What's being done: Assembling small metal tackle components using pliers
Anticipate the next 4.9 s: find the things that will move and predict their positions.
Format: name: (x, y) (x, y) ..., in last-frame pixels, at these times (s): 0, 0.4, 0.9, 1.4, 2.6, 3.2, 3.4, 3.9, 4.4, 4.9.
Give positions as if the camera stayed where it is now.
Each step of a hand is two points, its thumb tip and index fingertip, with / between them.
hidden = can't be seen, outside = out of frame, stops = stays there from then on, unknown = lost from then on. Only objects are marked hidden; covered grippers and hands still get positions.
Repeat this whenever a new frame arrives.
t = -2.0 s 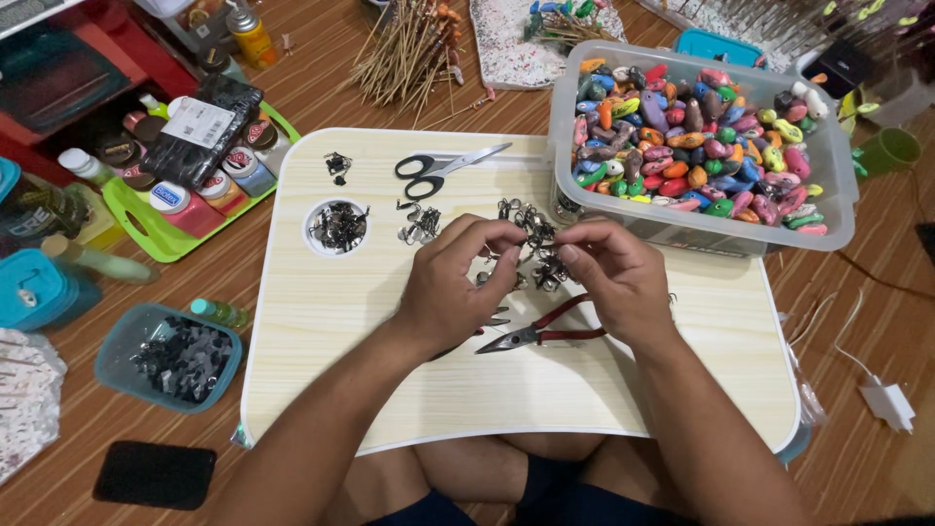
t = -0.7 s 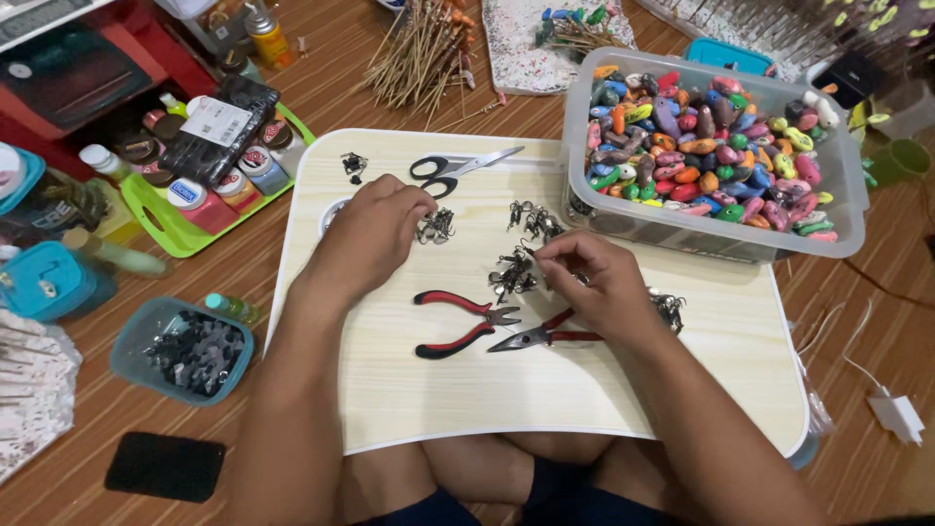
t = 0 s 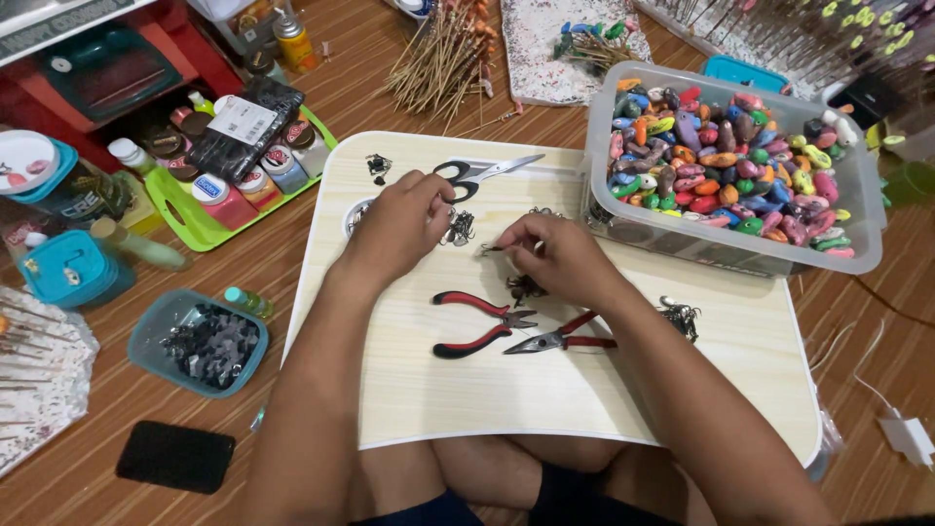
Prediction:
red and black handled pliers: (488, 321) (488, 321) (488, 321) (485, 307) (519, 239) (513, 243) (515, 244) (484, 237) (467, 233) (451, 218)
red handled needle-nose pliers: (561, 339) (561, 339) (561, 339) (561, 339) (561, 339) (561, 339) (561, 339) (559, 331) (563, 331) (554, 275)
small fishing hook with swivel: (491, 250) (530, 237) (548, 245) (586, 235) (563, 232) (559, 236) (559, 237) (524, 236) (509, 239) (498, 220)
left hand: (442, 212)/(449, 202) (522, 258)/(521, 254) (537, 246)/(537, 243) (485, 330)/(476, 296) (519, 252)/(518, 251) (521, 254)/(508, 256) (519, 256)/(507, 258) (496, 243)/(470, 248) (479, 235)/(458, 239) (469, 219)/(445, 229)
right hand: (513, 257)/(506, 248) (544, 249)/(538, 235) (555, 247)/(558, 241) (591, 238)/(595, 242) (569, 244)/(578, 251) (565, 246)/(572, 254) (563, 246)/(570, 254) (583, 344)/(574, 307) (596, 358)/(584, 319) (552, 291)/(525, 253)

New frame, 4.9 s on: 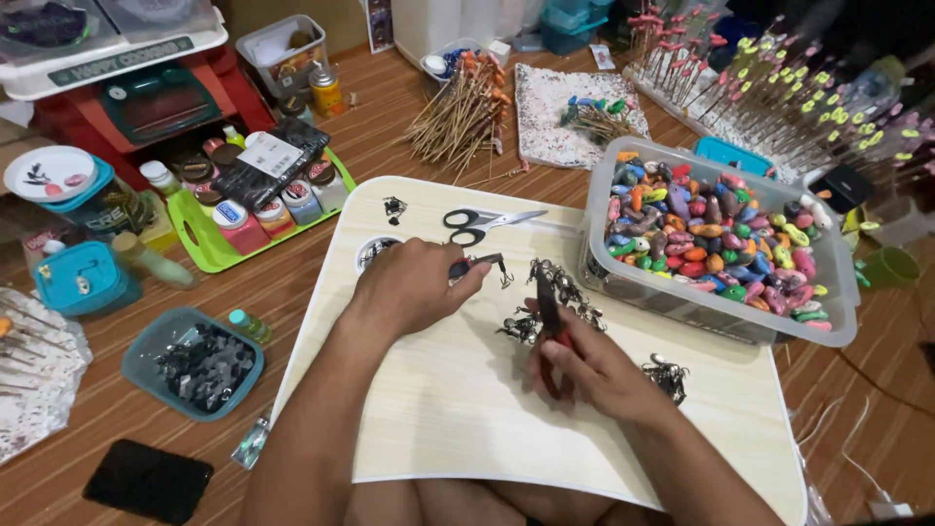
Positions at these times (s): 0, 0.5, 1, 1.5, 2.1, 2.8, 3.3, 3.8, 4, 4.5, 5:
red and black handled pliers: (462, 267) (465, 270) (472, 273) (484, 272) (482, 270) (470, 271) (476, 275) (473, 278) (472, 282) (469, 282) (495, 301)
red handled needle-nose pliers: (552, 330) (527, 335) (531, 331) (545, 331) (537, 332) (537, 337) (545, 339) (574, 317) (582, 311) (584, 314) (599, 330)
small fishing hook with swivel: (504, 273) (509, 273) (516, 274) (531, 272) (528, 271) (514, 274) (517, 277) (518, 288) (517, 292) (513, 292) (546, 312)
left hand: (478, 270)/(453, 277) (486, 272)/(457, 282) (492, 278)/(462, 289) (509, 278)/(478, 274) (507, 276)/(476, 274) (495, 273)/(461, 277) (501, 278)/(467, 285) (497, 280)/(464, 290) (499, 286)/(463, 295) (495, 286)/(458, 298) (519, 302)/(488, 317)
right hand: (549, 345)/(526, 306) (532, 357)/(526, 286) (536, 344)/(531, 283) (552, 342)/(545, 284) (537, 347)/(542, 280) (541, 348)/(533, 285) (535, 365)/(526, 285) (560, 332)/(548, 304) (564, 322)/(555, 293) (554, 326)/(551, 306) (559, 330)/(558, 316)

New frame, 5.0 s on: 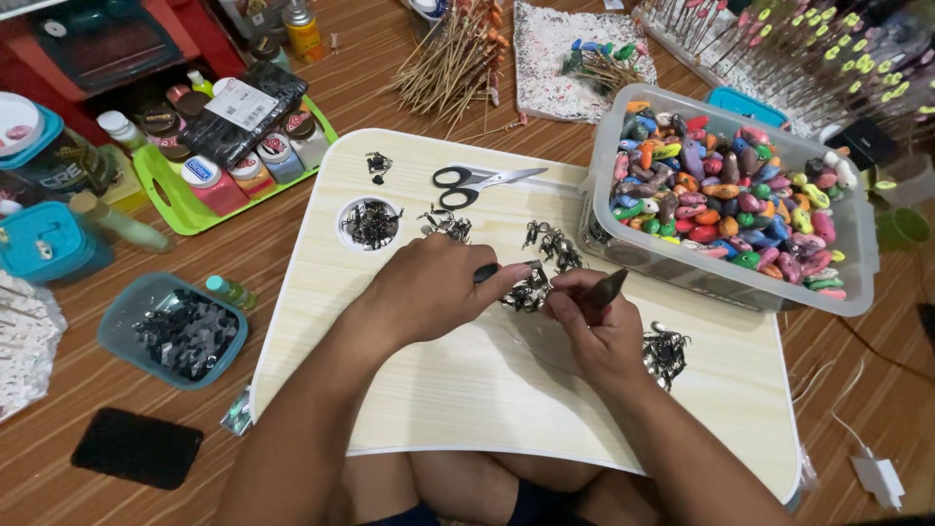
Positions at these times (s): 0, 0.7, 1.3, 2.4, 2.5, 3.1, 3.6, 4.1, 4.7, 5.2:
red and black handled pliers: (486, 272) (525, 267) (512, 255) (514, 263) (512, 260) (400, 205) (410, 205) (437, 221) (444, 216) (443, 215)
red handled needle-nose pliers: (599, 298) (604, 275) (601, 289) (593, 301) (585, 298) (609, 269) stops
small fishing hook with swivel: (542, 279) (557, 300) (541, 258) (538, 262) (535, 257) hidden hidden hidden hidden hidden
left hand: (512, 271)/(480, 286) (546, 302)/(544, 289) (535, 275)/(549, 251) (531, 276)/(551, 260) (528, 268)/(549, 255) (391, 223)/(402, 203) (414, 227)/(413, 215) (425, 234)/(438, 216) (427, 227)/(435, 213) (420, 220)/(431, 214)
right hand: (556, 298)/(556, 283) (572, 281)/(566, 281) (606, 304)/(583, 274) (583, 320)/(576, 297) (577, 319)/(567, 294) (582, 283)/(577, 248) (589, 266)/(586, 237) (582, 269)/(577, 244) stops

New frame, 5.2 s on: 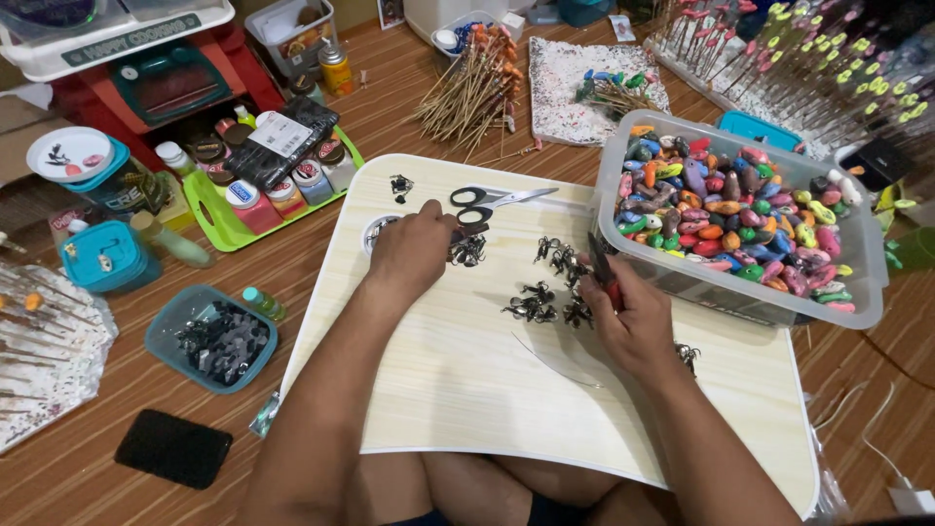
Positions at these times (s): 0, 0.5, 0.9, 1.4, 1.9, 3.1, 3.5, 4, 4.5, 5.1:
red and black handled pliers: (457, 232) (469, 227) (530, 278) (532, 254) (538, 287) (526, 283) (484, 261) (480, 267) (487, 273) (497, 269)
red handled needle-nose pliers: (608, 279) (608, 286) (605, 302) (632, 314) (627, 333) (611, 326) (582, 319) (539, 337) (542, 334) (560, 332)
small fishing hook with swivel: hidden hidden (555, 284) (593, 277) (586, 281) (570, 282) (525, 269) (522, 272) (527, 272) (544, 263)
left hand: (435, 236)/(446, 231) (470, 245)/(476, 225) (549, 296)/(548, 272) (549, 264)/(532, 264) (545, 295)/(543, 297) (538, 289)/(512, 287) (499, 266)/(468, 265) (497, 273)/(466, 271) (508, 273)/(474, 277) (524, 270)/(491, 271)
right hand: (586, 282)/(580, 260) (570, 292)/(569, 267) (565, 310)/(565, 289) (605, 282)/(601, 287) (599, 299)/(601, 304) (577, 294)/(578, 297) (569, 336)/(571, 263) (536, 361)/(536, 285) (540, 351)/(543, 280) (565, 340)/(565, 275)

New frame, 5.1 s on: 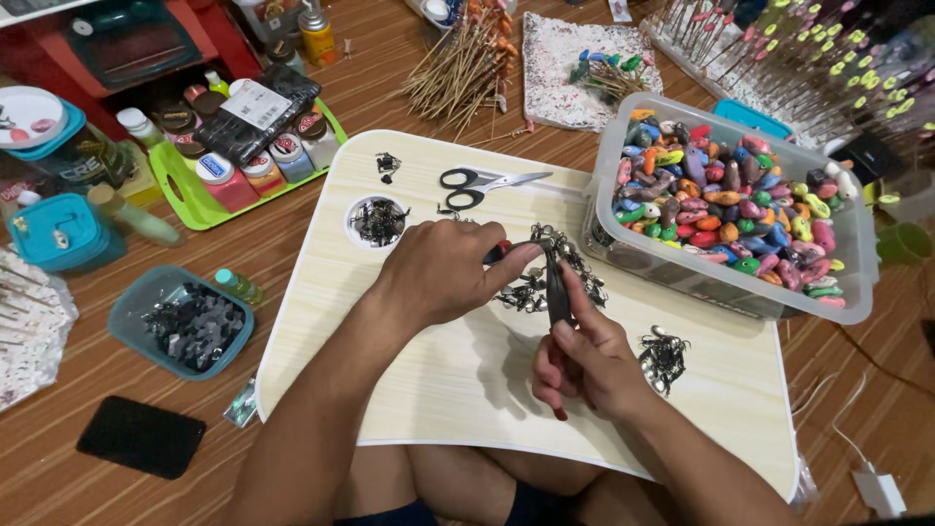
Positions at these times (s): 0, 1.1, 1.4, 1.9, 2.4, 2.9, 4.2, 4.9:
red and black handled pliers: (500, 253) (500, 252) (501, 252) (495, 248) (506, 266) (509, 259) (490, 277) (490, 277)
red handled needle-nose pliers: (561, 319) (554, 321) (553, 318) (606, 300) (601, 315) (641, 282) (633, 285) (620, 304)
small fishing hook with swivel: (548, 248) (546, 253) (545, 252) (536, 259) (550, 290) (584, 286) (554, 268) (563, 273)
left hand: (529, 254)/(492, 255) (529, 259)/(489, 255) (528, 257)/(492, 257) (519, 253)/(480, 255) (526, 274)/(487, 278) (506, 274)/(479, 262) (551, 282)/(575, 255) (558, 285)/(580, 266)
right hand: (566, 327)/(568, 261) (557, 332)/(563, 265) (555, 333)/(565, 262) (587, 308)/(577, 270) (557, 309)/(563, 294) (597, 282)/(591, 287) (622, 305)/(617, 272) (623, 322)/(604, 300)

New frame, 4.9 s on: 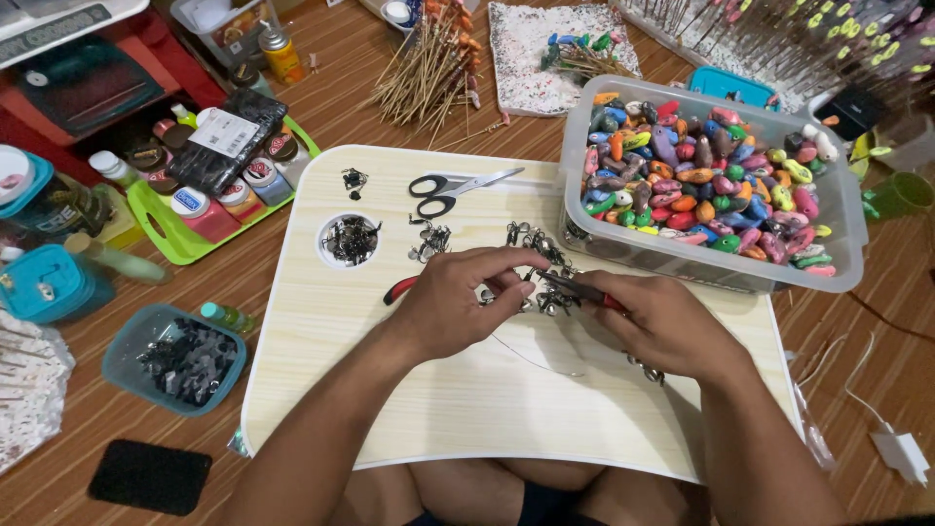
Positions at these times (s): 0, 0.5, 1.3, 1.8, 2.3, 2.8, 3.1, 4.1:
red and black handled pliers: (411, 289) (411, 289) (411, 289) (411, 289) (411, 289) (411, 289) (411, 289) (459, 289)
red handled needle-nose pliers: (596, 297) (590, 301) (576, 300) (576, 287) (582, 261) (583, 266) (583, 295) (603, 302)
small fishing hook with swivel: hidden hidden hidden hidden hidden hidden (500, 241) (555, 274)
left hand: (523, 288)/(544, 265) (519, 293)/(548, 272) (510, 291)/(539, 274) (367, 235)/(381, 218) (381, 231)/(374, 224) (412, 258)/(401, 263) (487, 258)/(480, 260) (461, 308)/(435, 262)
right hand: (601, 314)/(579, 293) (590, 318)/(576, 299) (576, 321)/(576, 310) (569, 309)/(560, 276) (557, 273)/(548, 247) (562, 274)/(553, 250) (536, 285)/(545, 270) (562, 271)/(566, 271)

